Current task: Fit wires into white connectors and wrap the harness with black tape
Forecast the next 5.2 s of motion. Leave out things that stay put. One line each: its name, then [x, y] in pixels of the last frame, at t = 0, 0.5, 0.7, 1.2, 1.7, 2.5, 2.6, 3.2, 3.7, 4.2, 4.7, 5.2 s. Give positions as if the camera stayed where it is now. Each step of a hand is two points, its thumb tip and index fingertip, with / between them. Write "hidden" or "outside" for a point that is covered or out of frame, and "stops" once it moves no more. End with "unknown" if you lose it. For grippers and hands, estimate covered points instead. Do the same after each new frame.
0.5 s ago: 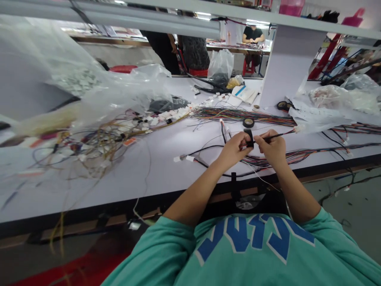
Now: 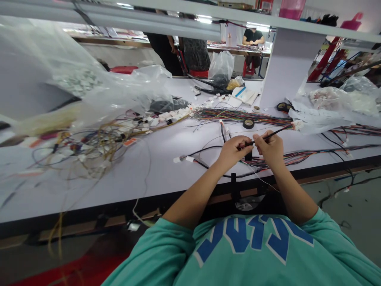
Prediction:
thick black tape roll: [248, 153] [243, 135] [248, 127] [247, 146] [244, 154] [237, 154] [243, 146] [231, 155] [235, 147] [223, 162] [230, 164] [241, 158]
multicolored wire harness with white connectors: [288, 156] [288, 157] [288, 159] [289, 157] [292, 159] [283, 162] [285, 161] [283, 160] [282, 165] [285, 161] stops
left hand: [250, 147]/[250, 147] [248, 144]/[250, 146] [249, 138]/[241, 133] [257, 167]/[251, 142] [241, 135]/[236, 142] [221, 138]/[222, 143] [221, 141]/[222, 145] [218, 138]/[216, 143] [218, 149]/[219, 149] [215, 138]/[219, 139] [228, 145]/[226, 150] [230, 147]/[229, 151]
right hand: [251, 134]/[259, 143] [248, 137]/[252, 141] [253, 134]/[255, 139] [260, 129]/[265, 135] [234, 130]/[238, 129] [224, 174]/[224, 156] [228, 162]/[231, 140] [229, 168]/[219, 173] [236, 147]/[234, 145] [228, 154]/[229, 153] [236, 148]/[230, 146] [239, 176]/[231, 165]

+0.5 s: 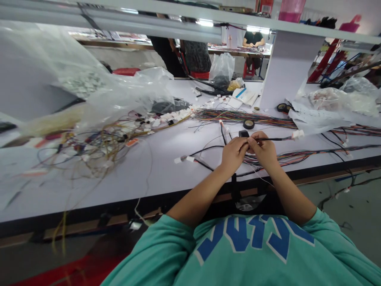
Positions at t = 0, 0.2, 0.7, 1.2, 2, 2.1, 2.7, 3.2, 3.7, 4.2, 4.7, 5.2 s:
thick black tape roll: [243, 135] [248, 127] [247, 146] [244, 154] [237, 154] [243, 146] [231, 155] [235, 147] [223, 161] [230, 164] [242, 158] [243, 163]
multicolored wire harness with white connectors: [288, 157] [288, 158] [289, 157] [291, 159] [283, 162] [284, 161] [282, 160] [281, 164] [285, 161] [283, 159] [284, 159] [284, 161]
left hand: [248, 145]/[250, 146] [249, 138]/[241, 133] [257, 167]/[251, 142] [241, 135]/[236, 142] [222, 138]/[222, 143] [221, 141]/[223, 145] [218, 138]/[216, 143] [218, 149]/[220, 149] [216, 138]/[219, 139] [228, 145]/[227, 150] [230, 147]/[229, 152] [226, 145]/[229, 147]
right hand: [248, 137]/[252, 141] [253, 134]/[255, 139] [260, 129]/[265, 136] [234, 131]/[238, 130] [224, 174]/[224, 156] [228, 161]/[231, 140] [229, 168]/[219, 172] [237, 147]/[234, 145] [228, 154]/[230, 153] [236, 148]/[231, 146] [239, 176]/[231, 164] [240, 149]/[230, 143]

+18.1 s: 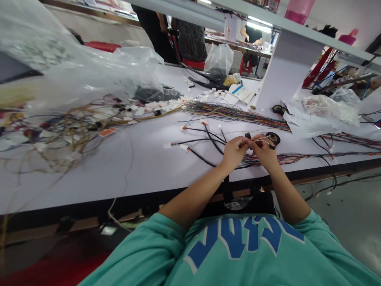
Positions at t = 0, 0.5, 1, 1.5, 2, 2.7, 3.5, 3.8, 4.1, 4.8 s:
thin black tape roll: [248, 137] [243, 137] [247, 152] [247, 138] [242, 138] [246, 145] [244, 146] [233, 157] [237, 154] [235, 161]
left hand: [248, 145]/[250, 146] [247, 134]/[247, 138] [250, 164]/[251, 144] [248, 144]/[246, 148] [248, 138]/[248, 137] [249, 144]/[246, 144] [237, 141]/[236, 145] [239, 142]/[236, 145] [237, 139]/[234, 143] [235, 140]/[235, 144]
right hand: [247, 140]/[251, 144] [252, 137]/[256, 142] [255, 136]/[258, 142] [246, 141]/[248, 141] [251, 136]/[256, 142] [242, 137]/[250, 143] [242, 147]/[239, 141] [233, 143]/[230, 143] [238, 161]/[227, 161] [232, 145]/[231, 146]

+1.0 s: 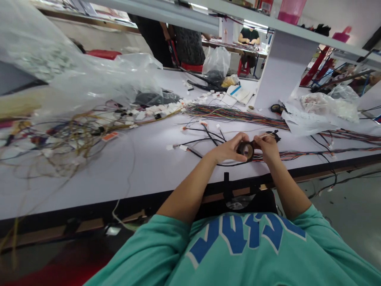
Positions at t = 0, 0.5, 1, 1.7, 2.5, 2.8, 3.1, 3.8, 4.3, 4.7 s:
thin black tape roll: [245, 151] [245, 137] [241, 138] [245, 144] [243, 146] [233, 157] [236, 153] [235, 161] [229, 160] [233, 160]
left hand: [248, 163]/[249, 143] [247, 144]/[245, 147] [246, 137]/[246, 136] [247, 143]/[244, 143] [236, 141]/[235, 145] [238, 141]/[235, 145] [235, 139]/[232, 143] [234, 140]/[233, 143] [236, 147]/[233, 149] [233, 147]/[231, 152]
right hand: [253, 136]/[257, 141] [245, 141]/[246, 141] [249, 136]/[255, 141] [241, 136]/[249, 143] [241, 146]/[238, 140] [232, 143]/[229, 143] [237, 161]/[226, 161] [231, 145]/[230, 146] [231, 151]/[232, 153] [236, 173]/[227, 175]

